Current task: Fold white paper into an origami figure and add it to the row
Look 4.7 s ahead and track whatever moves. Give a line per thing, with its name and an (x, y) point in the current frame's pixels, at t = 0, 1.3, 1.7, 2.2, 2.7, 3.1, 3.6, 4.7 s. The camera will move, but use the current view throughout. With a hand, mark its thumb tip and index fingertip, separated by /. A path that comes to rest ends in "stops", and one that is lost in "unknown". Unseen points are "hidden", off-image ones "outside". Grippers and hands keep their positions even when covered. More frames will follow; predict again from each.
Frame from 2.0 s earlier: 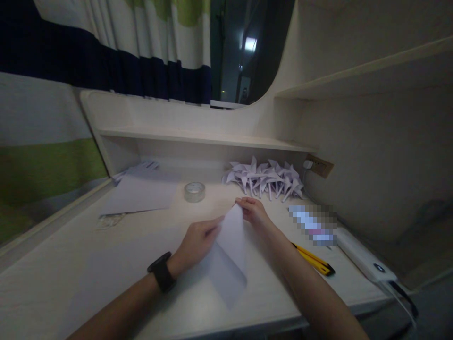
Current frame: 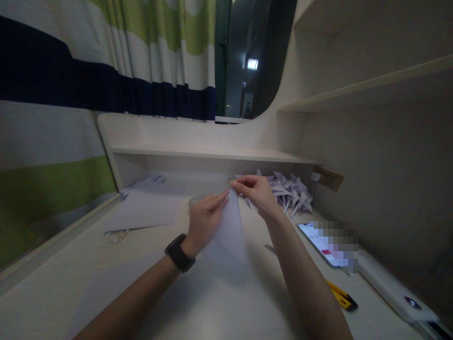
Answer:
folded white paper sheet: (227, 234) (227, 234) (226, 233) (225, 232) (226, 232) (226, 233) (222, 238) (226, 214)
left hand: (226, 200)/(232, 192) (227, 201)/(231, 193) (224, 197)/(225, 190) (221, 195)/(221, 188) (218, 193)/(217, 186) (223, 190)/(222, 190) (216, 184)/(217, 192) (223, 191)/(224, 194)
right hand: (230, 183)/(233, 188) (231, 183)/(234, 188) (228, 186)/(230, 194) (225, 190)/(227, 197) (222, 192)/(226, 200) (221, 199)/(227, 206) (215, 205)/(222, 212) (225, 193)/(231, 199)

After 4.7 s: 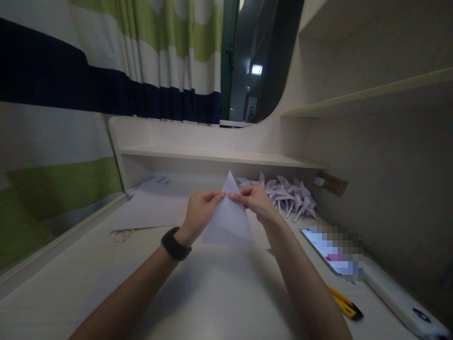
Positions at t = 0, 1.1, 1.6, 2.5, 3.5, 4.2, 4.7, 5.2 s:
folded white paper sheet: (229, 216) (231, 240) (222, 222) (217, 212) (210, 212) (213, 228) (212, 267) (206, 260)
left hand: (226, 193)/(227, 197) (231, 201)/(231, 207) (221, 191)/(220, 195) (213, 184)/(211, 186) (207, 181)/(205, 184) (208, 193)/(205, 197) (207, 229)/(204, 235) (202, 225)/(199, 229)
right hand: (228, 195)/(234, 202) (236, 182)/(235, 190) (230, 187)/(231, 196) (225, 193)/(227, 201) (222, 203)/(226, 210) (227, 218)/(234, 225) (224, 249)/(237, 262) (222, 252)/(236, 264)

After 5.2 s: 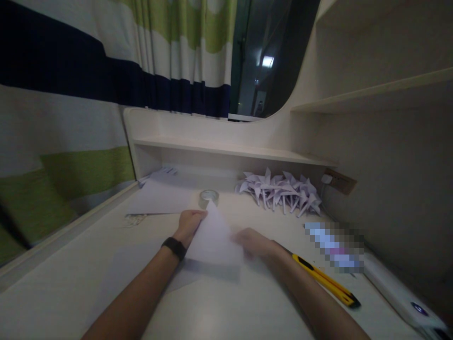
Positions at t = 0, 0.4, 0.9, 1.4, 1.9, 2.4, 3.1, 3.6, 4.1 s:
folded white paper sheet: (213, 246) (212, 242) (226, 262) (231, 279) (229, 289) (229, 287) (236, 270) (238, 279) (248, 286)
left hand: (210, 214)/(206, 217) (206, 211)/(203, 215) (225, 222)/(222, 229) (235, 232)/(230, 241) (238, 241)/(229, 249) (239, 242)/(231, 250) (234, 231)/(230, 239) (229, 221)/(225, 230) (229, 245)/(227, 246)
right hand: (228, 238)/(241, 251) (231, 236)/(243, 249) (230, 233)/(239, 240) (234, 226)/(240, 238) (237, 226)/(243, 234) (241, 222)/(241, 230) (239, 221)/(244, 233) (232, 235)/(237, 242) (231, 251)/(234, 254)

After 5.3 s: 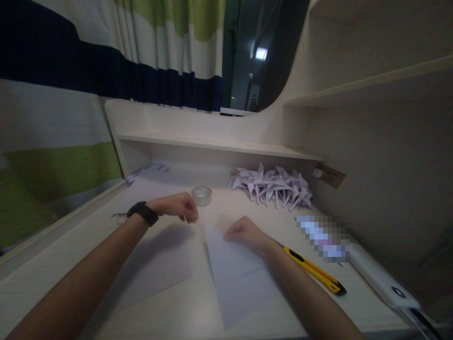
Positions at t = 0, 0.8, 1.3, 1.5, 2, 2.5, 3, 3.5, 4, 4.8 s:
folded white paper sheet: (239, 272) (237, 281) (197, 246) (187, 243) (204, 250) (218, 265) (220, 267) (225, 217) (226, 230) (228, 236)
left hand: (198, 219)/(196, 222) (215, 231)/(213, 235) (183, 208)/(179, 210) (173, 207)/(170, 209) (191, 212)/(185, 215) (184, 205)/(180, 209) (219, 239)/(217, 242) (215, 213)/(214, 215) (211, 220)/(211, 222) (214, 226)/(209, 233)
right hand: (224, 238)/(226, 242) (221, 240)/(223, 243) (231, 243)/(230, 247) (234, 231)/(233, 234) (219, 238)/(225, 244) (229, 244)/(234, 245) (233, 235)/(240, 239) (233, 216)/(231, 213) (228, 228)/(226, 226) (231, 228)/(228, 227)

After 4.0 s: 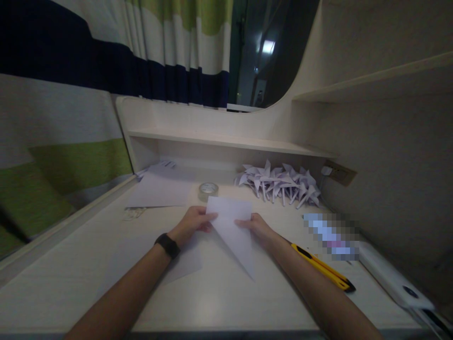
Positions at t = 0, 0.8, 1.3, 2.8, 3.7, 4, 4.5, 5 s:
folded white paper sheet: (234, 225) (236, 230) (235, 231) (240, 237) (221, 228) (222, 225) (232, 233) (234, 228)
left hand: (219, 215)/(219, 217) (222, 220)/(217, 227) (222, 223)/(218, 228) (217, 220)/(221, 215) (222, 214)/(224, 220) (222, 214)/(221, 222) stops
right hand: (236, 223)/(233, 221) (239, 223)/(235, 222) (239, 226)/(235, 222) (244, 223)/(240, 217) (240, 231)/(227, 220) (236, 224)/(235, 207) (239, 222)/(238, 219) (240, 222)/(237, 222)

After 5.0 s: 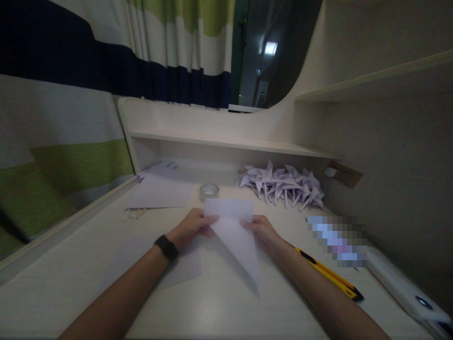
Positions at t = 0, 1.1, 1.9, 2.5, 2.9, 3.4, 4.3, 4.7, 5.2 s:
folded white paper sheet: (234, 231) (232, 231) (240, 236) (234, 235) (240, 237) (244, 237) (230, 225) (236, 233) (240, 241)
left hand: (220, 218)/(220, 224) (228, 235)/(234, 233) (222, 232)/(226, 233) (229, 238)/(232, 238) (233, 240)/(236, 242) unknown
right hand: (241, 225)/(238, 225) (236, 236)/(233, 235) (274, 250)/(269, 253) (240, 239)/(241, 242) (248, 236)/(246, 237) (272, 231)/(265, 232) (240, 222)/(246, 207) (243, 229)/(242, 230) (246, 235)/(239, 227)

